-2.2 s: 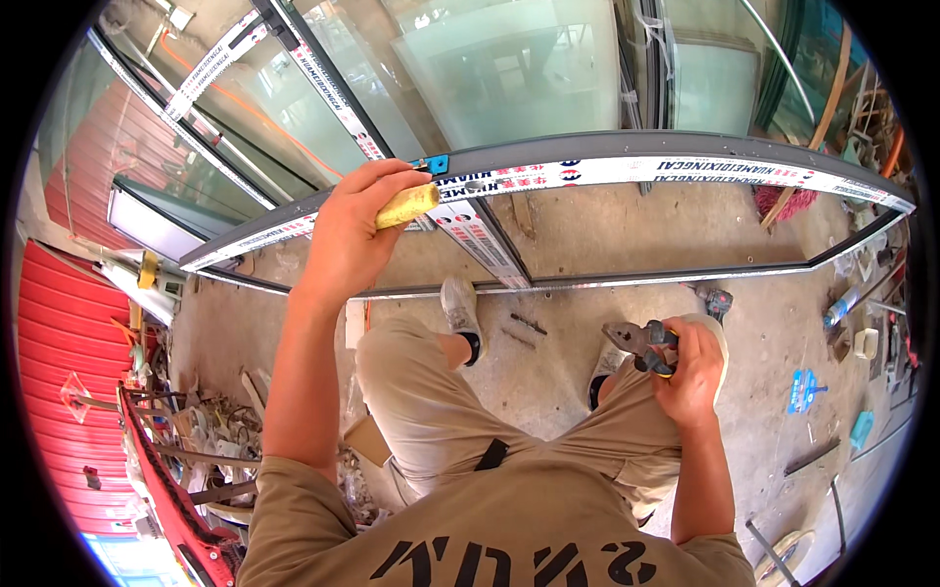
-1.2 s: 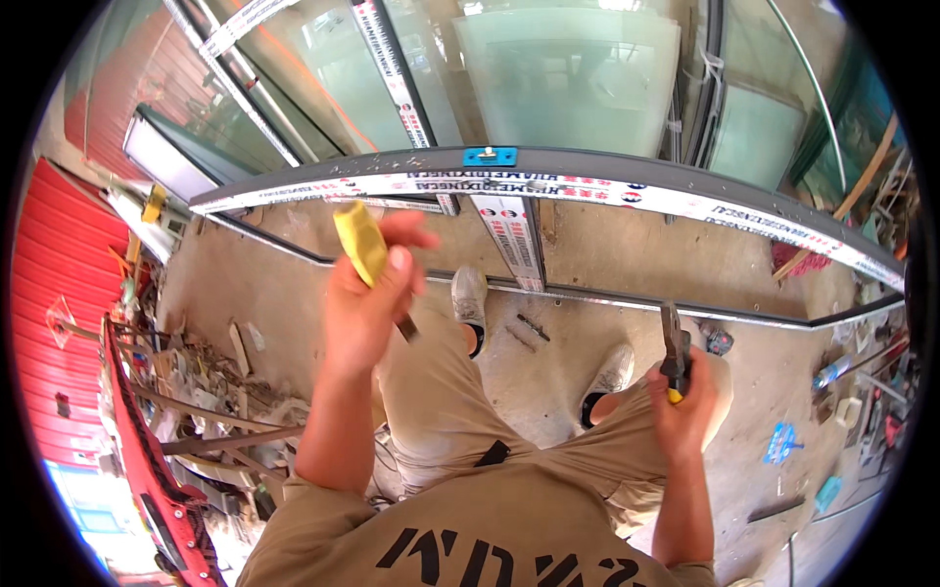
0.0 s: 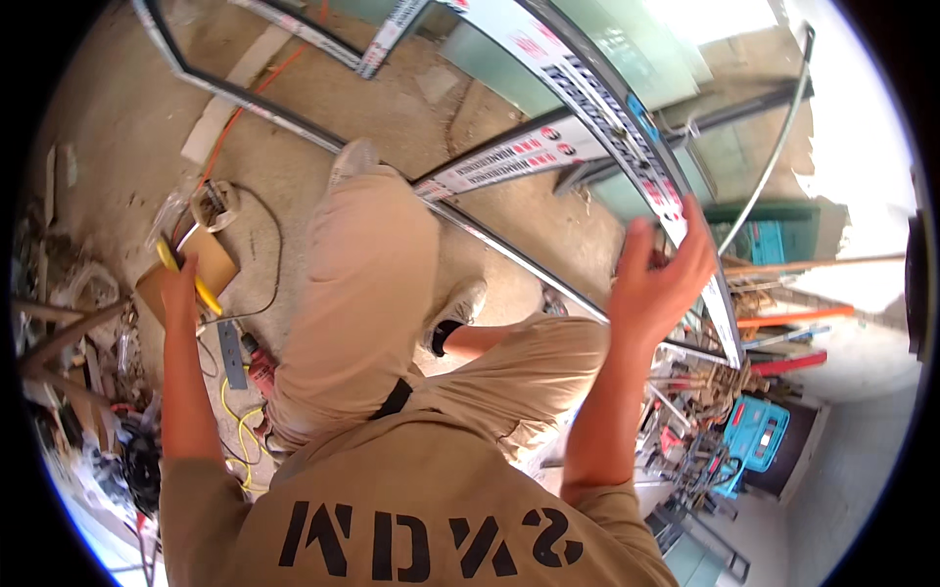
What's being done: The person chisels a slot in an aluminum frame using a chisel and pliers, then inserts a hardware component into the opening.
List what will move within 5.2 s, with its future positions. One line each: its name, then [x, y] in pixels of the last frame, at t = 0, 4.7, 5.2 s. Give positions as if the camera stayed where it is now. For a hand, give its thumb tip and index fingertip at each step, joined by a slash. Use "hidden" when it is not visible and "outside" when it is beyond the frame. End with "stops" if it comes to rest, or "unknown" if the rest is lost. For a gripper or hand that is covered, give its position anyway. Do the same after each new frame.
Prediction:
pliers with yellow and black handles: [198, 286] [297, 339] hidden
right hand: [631, 223]/[677, 194] [653, 157]/[662, 157] [644, 152]/[658, 152]

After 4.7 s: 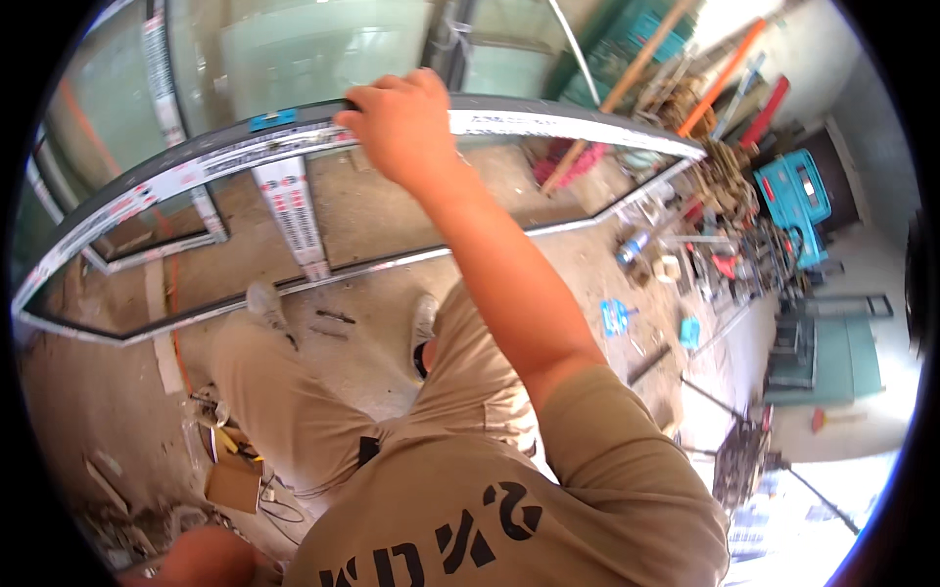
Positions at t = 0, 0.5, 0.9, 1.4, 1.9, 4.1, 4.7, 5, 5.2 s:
right hand: [354, 119]/[367, 108] [342, 126]/[357, 110] [345, 129]/[359, 116] [346, 128]/[362, 113] [343, 130]/[358, 114] [351, 134]/[365, 118] [365, 126]/[373, 103] [368, 132]/[374, 106] [374, 133]/[379, 107]

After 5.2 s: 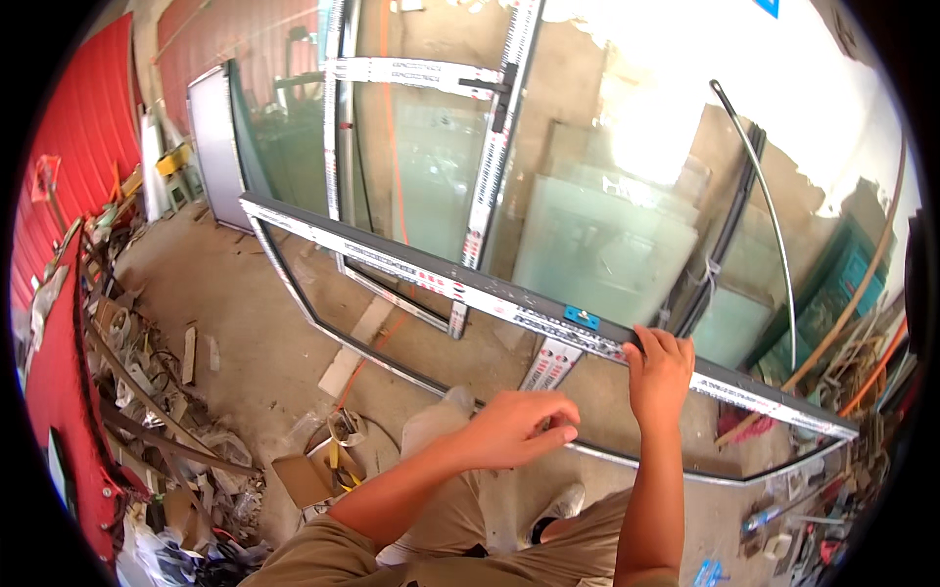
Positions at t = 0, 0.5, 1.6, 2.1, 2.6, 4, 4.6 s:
blue roller hardware component: [582, 316] [582, 316] [582, 316] [582, 316] [582, 316] [563, 305] [577, 294]
left hand: [566, 435]/[566, 424] [529, 473]/[534, 459] [522, 484]/[529, 467] [520, 484]/[526, 466] [542, 456]/[551, 441] [555, 293]/[581, 297] [557, 304]/[580, 286]
right hand: [629, 348]/[641, 330] [613, 384]/[615, 369] [554, 481]/[556, 466] [553, 481]/[556, 466] [552, 480]/[555, 464] [548, 477]/[549, 463] [546, 475]/[551, 464]

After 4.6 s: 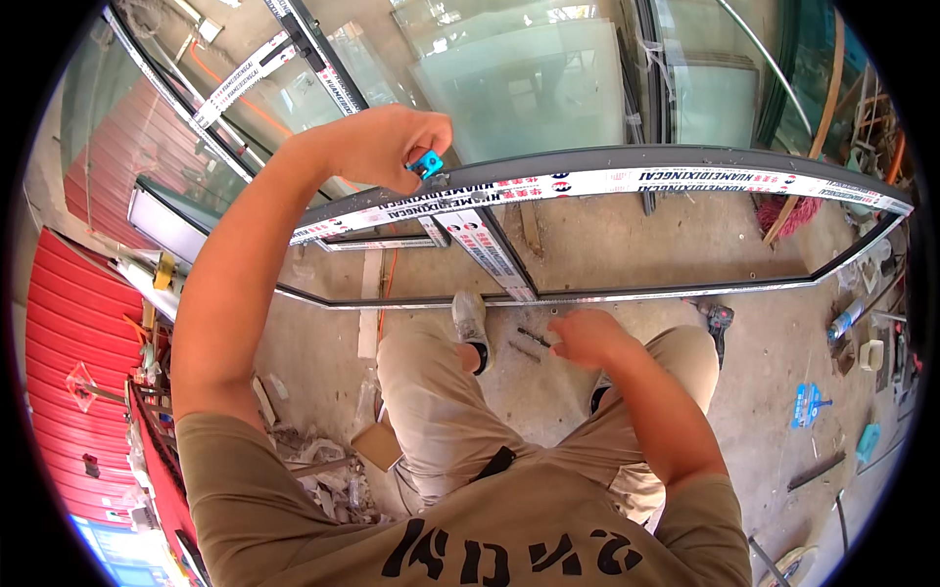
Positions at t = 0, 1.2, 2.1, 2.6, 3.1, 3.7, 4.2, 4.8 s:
blue roller hardware component: [426, 164] [430, 167] [420, 183] stops
left hand: [410, 187]/[424, 155] [424, 161]/[391, 200] [578, 451]/[607, 424] [556, 499]/[583, 487] [522, 480]/[537, 458] [547, 379]/[556, 354] [549, 365]/[557, 347] [430, 215]/[427, 192]
right hand: [555, 351]/[560, 336] [557, 352]/[559, 335] [546, 355]/[552, 338] [558, 358]/[567, 345] [548, 361]/[549, 341] [575, 363]/[574, 342] [567, 360]/[569, 341] [564, 361]/[568, 342]

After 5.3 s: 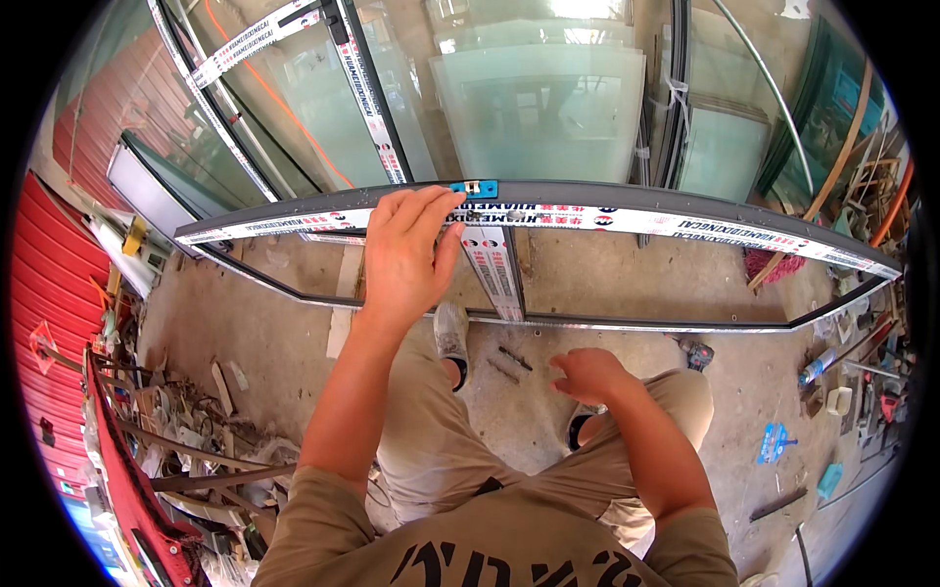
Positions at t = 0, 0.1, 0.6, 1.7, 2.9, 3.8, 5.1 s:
left hand: [455, 227]/[461, 197] [452, 227]/[460, 198] [444, 216]/[442, 181] [465, 165]/[461, 119] [462, 175]/[467, 133] [459, 182]/[447, 120] [438, 186]/[432, 149]
right hand: [555, 386]/[558, 368] [557, 387]/[558, 368] [559, 388]/[562, 370] [552, 296]/[563, 260] [561, 249]/[566, 223] [603, 422]/[607, 420] [632, 446]/[632, 446]

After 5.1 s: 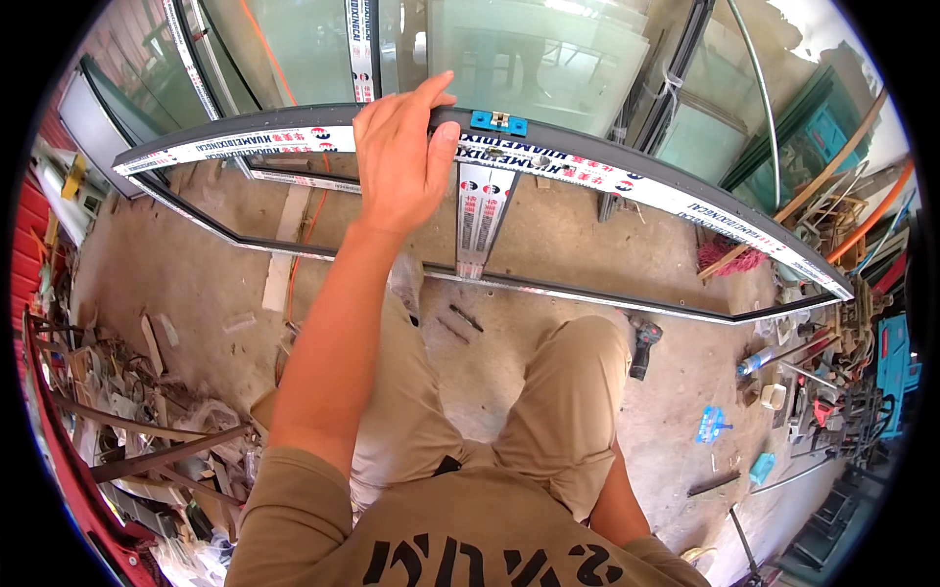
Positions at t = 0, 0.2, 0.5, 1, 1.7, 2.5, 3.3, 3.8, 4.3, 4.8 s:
left hand: [450, 119]/[448, 77] [450, 117]/[448, 74] [453, 114]/[449, 69] [447, 118]/[440, 70] [443, 119]/[438, 70] [442, 120]/[435, 71] [448, 125]/[435, 76] [445, 126]/[434, 78] [435, 126]/[428, 79] [454, 120]/[444, 75]
right hand: [581, 416]/[580, 416] [622, 392]/[622, 389] [769, 556]/[804, 533] outside outside outside outside/[718, 586] outside outside [768, 584]/[790, 584]

